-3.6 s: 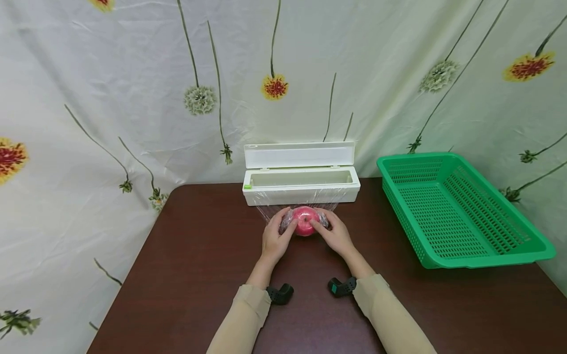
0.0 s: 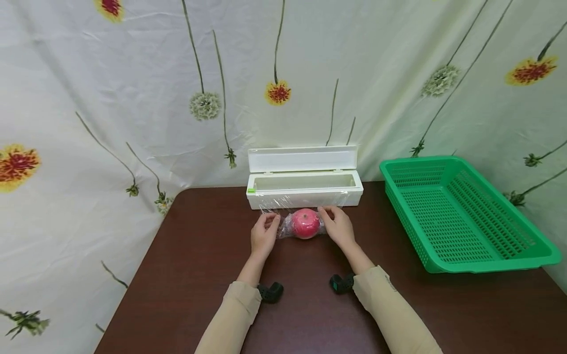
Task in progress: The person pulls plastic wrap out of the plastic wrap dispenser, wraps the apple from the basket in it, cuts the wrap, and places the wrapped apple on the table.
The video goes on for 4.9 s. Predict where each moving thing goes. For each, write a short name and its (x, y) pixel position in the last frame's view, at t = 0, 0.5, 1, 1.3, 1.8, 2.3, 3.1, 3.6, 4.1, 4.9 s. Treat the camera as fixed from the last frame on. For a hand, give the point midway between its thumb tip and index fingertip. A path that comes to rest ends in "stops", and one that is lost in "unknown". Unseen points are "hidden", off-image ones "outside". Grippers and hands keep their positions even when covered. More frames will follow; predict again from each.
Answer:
clear plastic wrap sheet: (289, 218) (274, 222) stops
left hand: (267, 214) (256, 204) (243, 194) stops
right hand: (309, 208) (296, 199) (280, 188) (268, 187) (250, 187) (247, 189) stops

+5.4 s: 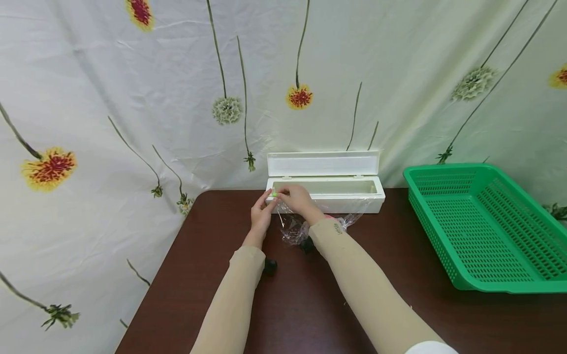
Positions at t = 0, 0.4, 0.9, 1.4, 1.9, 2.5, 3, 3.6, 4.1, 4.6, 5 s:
green slide cutter tab: (275, 194) (276, 195) (277, 195) (279, 195) (280, 195) (281, 195) (282, 195) (285, 194) stops
right hand: (266, 194) (267, 194) (269, 194) (270, 195) (271, 194) (273, 195) (274, 195) (277, 195) stops

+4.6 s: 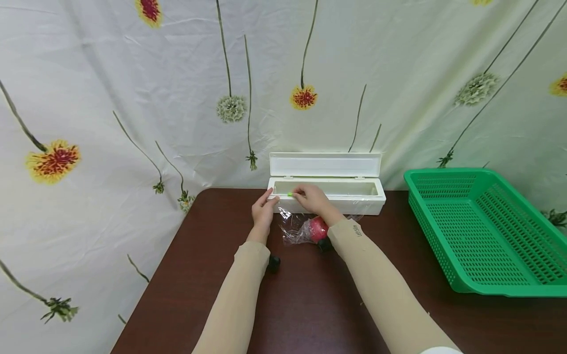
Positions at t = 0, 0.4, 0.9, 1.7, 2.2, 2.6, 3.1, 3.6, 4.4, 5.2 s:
green slide cutter tab: (290, 195) (291, 194) (294, 194) (297, 195) (300, 194) (302, 194) (305, 194) (307, 194) (313, 194) (319, 194)
right hand: (281, 194) (282, 194) (285, 194) (288, 194) (291, 194) (292, 194) (295, 194) (298, 194) (304, 194) (310, 195)

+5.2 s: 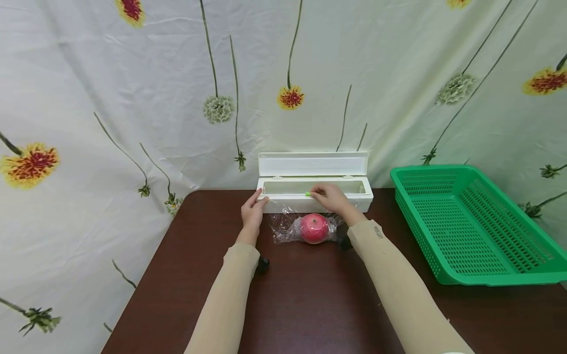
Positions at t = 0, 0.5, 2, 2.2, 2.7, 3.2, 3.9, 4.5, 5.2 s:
green slide cutter tab: (308, 194) (311, 194) (315, 194) (315, 194) (318, 194) (323, 194) (330, 194) (334, 194) (340, 194)
right hand: (299, 194) (301, 194) (306, 194) (307, 194) (309, 194) (314, 194) (321, 194) (326, 194) (331, 194)

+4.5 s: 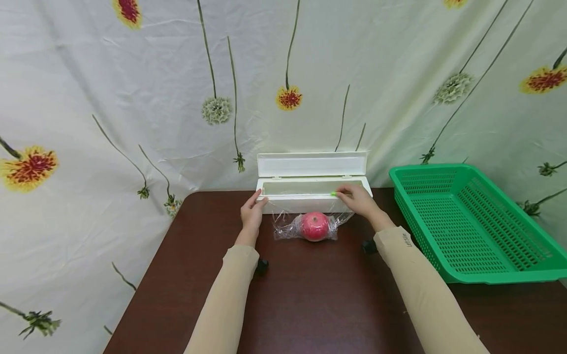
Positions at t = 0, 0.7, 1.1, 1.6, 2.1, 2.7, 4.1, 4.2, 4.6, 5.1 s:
green slide cutter tab: (333, 194) (339, 194) (341, 193) (342, 193) (345, 193) (348, 194) (359, 194) (359, 194) (361, 193) (364, 193)
right hand: (325, 194) (330, 194) (332, 194) (333, 194) (336, 194) (339, 194) (350, 192) (350, 193) (352, 193) (356, 193)

